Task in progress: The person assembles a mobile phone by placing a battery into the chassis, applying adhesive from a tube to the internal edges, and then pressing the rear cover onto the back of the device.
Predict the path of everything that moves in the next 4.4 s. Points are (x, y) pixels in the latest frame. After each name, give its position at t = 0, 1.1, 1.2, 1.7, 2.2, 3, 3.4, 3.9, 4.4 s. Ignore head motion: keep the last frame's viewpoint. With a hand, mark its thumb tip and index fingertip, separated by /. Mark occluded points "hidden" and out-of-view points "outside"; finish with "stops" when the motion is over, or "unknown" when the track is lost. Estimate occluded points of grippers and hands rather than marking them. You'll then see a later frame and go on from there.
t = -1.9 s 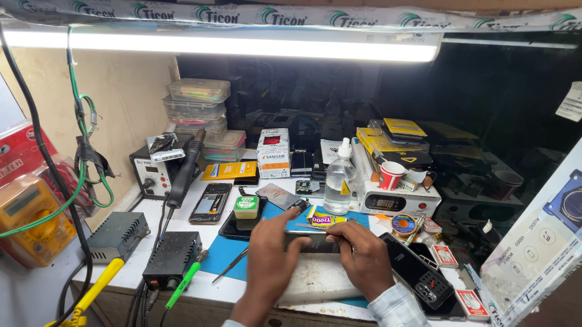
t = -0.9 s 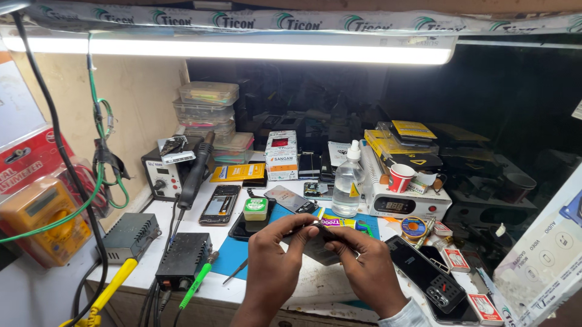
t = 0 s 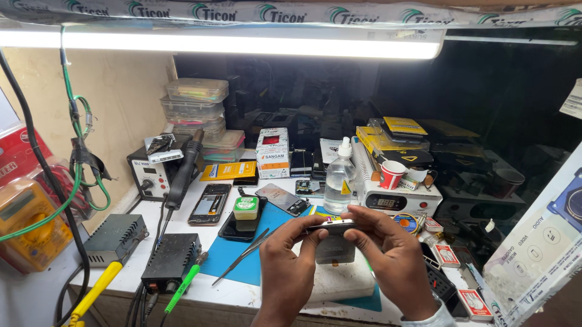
smartphone with printed screen film and open back: (331, 241) (331, 240) (331, 241) (330, 239) (334, 238) (325, 232) (313, 239) (301, 239) (296, 239)
left hand: (324, 232)/(323, 221) (347, 228)/(348, 218) (347, 227)/(347, 220) (345, 225)/(346, 219) (327, 231)/(328, 216) (319, 230)/(320, 219) (304, 233)/(303, 221) (300, 226)/(299, 211) (296, 222)/(287, 206)
right hand: (349, 235)/(349, 209) (357, 232)/(354, 221) (356, 232)/(354, 222) (353, 224)/(354, 218) (359, 222)/(359, 214) (334, 239)/(348, 197) (328, 241)/(330, 221) (312, 233)/(312, 218) (307, 225)/(306, 223)

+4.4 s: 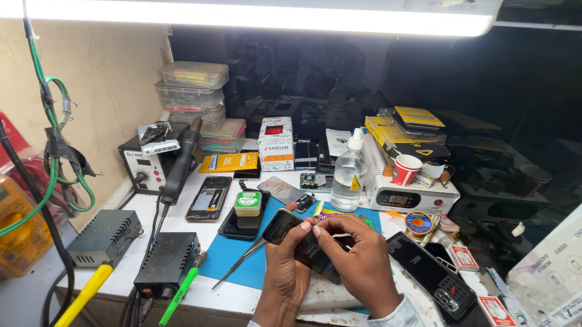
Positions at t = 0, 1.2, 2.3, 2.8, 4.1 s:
smartphone with printed screen film and open back: (306, 244) (309, 250) (313, 256) (305, 253) (327, 256)
left hand: (306, 226)/(294, 206) (303, 244)/(306, 237) (304, 249)/(307, 243) (293, 245)/(294, 237) (311, 248)/(313, 242)
right hand: (318, 231)/(318, 227) (324, 248)/(324, 238) (327, 252)/(330, 241) (314, 248)/(319, 239) (347, 255)/(348, 245)

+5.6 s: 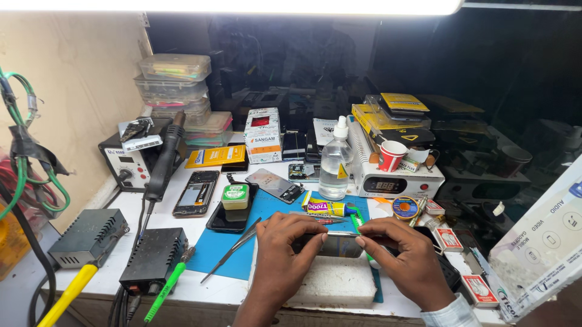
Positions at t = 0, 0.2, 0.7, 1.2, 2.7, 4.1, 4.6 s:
smartphone with printed screen film and open back: (340, 244) (340, 245) (318, 244) (332, 237) (306, 232) (283, 239) (282, 237)
left hand: (325, 239)/(324, 234) (326, 239)/(324, 234) (353, 239)/(356, 236) (341, 238)/(342, 230) (285, 219)/(294, 213) (298, 227)/(292, 212) (292, 225)/(288, 211)
right hand: (362, 243)/(361, 231) (364, 245)/(362, 232) (367, 242)/(364, 233) (366, 242)/(368, 222) (321, 255)/(332, 211) (308, 234)/(308, 227) (312, 233)/(310, 225)

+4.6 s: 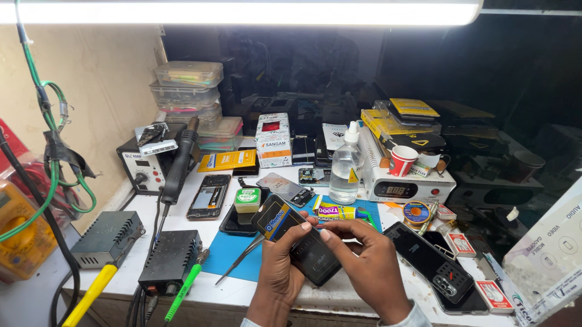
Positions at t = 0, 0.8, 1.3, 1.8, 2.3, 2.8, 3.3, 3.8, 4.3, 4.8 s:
smartphone with printed screen film and open back: (297, 239) (294, 241) (297, 237) (295, 227) (295, 228) (285, 229) (291, 229) (287, 238) (303, 219) (328, 202)
left hand: (307, 228)/(302, 214) (304, 229)/(302, 216) (304, 222)/(298, 212) (322, 227)/(313, 217) (325, 231)/(317, 221) (302, 220)/(302, 217) (312, 224)/(309, 218) (233, 223)/(293, 212) (255, 196)/(312, 192) (297, 190)/(331, 190)
right hand: (326, 235)/(325, 228) (324, 255)/(325, 237) (334, 246)/(331, 241) (333, 236)/(327, 234) (333, 239)/(326, 236) (332, 250)/(325, 241) (324, 255)/(315, 244) (321, 254)/(311, 253) (332, 249)/(322, 238) (345, 239)/(341, 222)

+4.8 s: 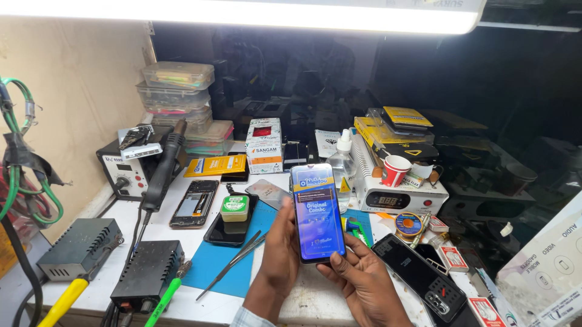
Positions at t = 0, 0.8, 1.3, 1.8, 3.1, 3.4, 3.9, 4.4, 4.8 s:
smartphone with printed screen film and open back: (318, 213) (302, 219) (295, 225) (292, 228) (305, 231) (306, 233) (309, 235) stops
left hand: (285, 201)/(321, 202) (256, 199)/(307, 194) (260, 200)/(304, 199) (294, 218)/(302, 200) (273, 205)/(320, 205) (277, 203)/(323, 207) (282, 204)/(325, 211) stops
right hand: (335, 253)/(332, 234) (330, 261)/(327, 239) (325, 264)/(321, 243) (323, 265)/(319, 245) (312, 273)/(311, 248) (328, 246)/(313, 244) (325, 250)/(314, 247) (324, 248)/(311, 247) (317, 259)/(310, 249)

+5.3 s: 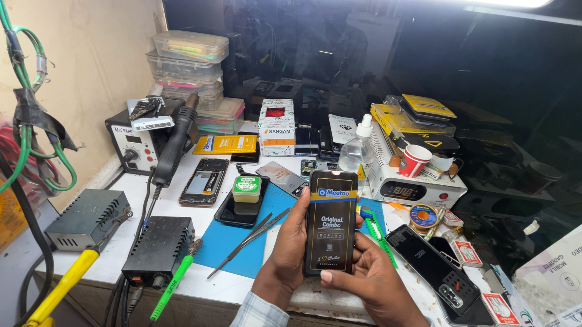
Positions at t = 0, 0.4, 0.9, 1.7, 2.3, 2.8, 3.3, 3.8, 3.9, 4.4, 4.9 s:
smartphone with printed screen film and open back: (331, 224) (330, 223) (330, 225) (329, 225) (326, 223) (327, 223) (329, 226) (329, 227) (329, 227) (326, 205) (301, 213)
left hand: (303, 189)/(350, 197) (302, 189)/(350, 198) (304, 189)/(350, 198) (302, 188)/(349, 197) (296, 187)/(347, 196) (298, 188)/(348, 196) (303, 188)/(349, 197) (301, 189)/(350, 200) (317, 197)/(349, 206) (315, 189)/(322, 181) (305, 198)/(327, 198)
right hand: (327, 276)/(327, 240) (328, 275)/(327, 240) (326, 277)/(327, 241) (325, 270)/(323, 241) (344, 263)/(325, 240) (337, 271)/(325, 240) (360, 236)/(330, 241) (334, 261)/(326, 240) (335, 261)/(327, 237) (332, 232)/(334, 204) (311, 262)/(324, 222)

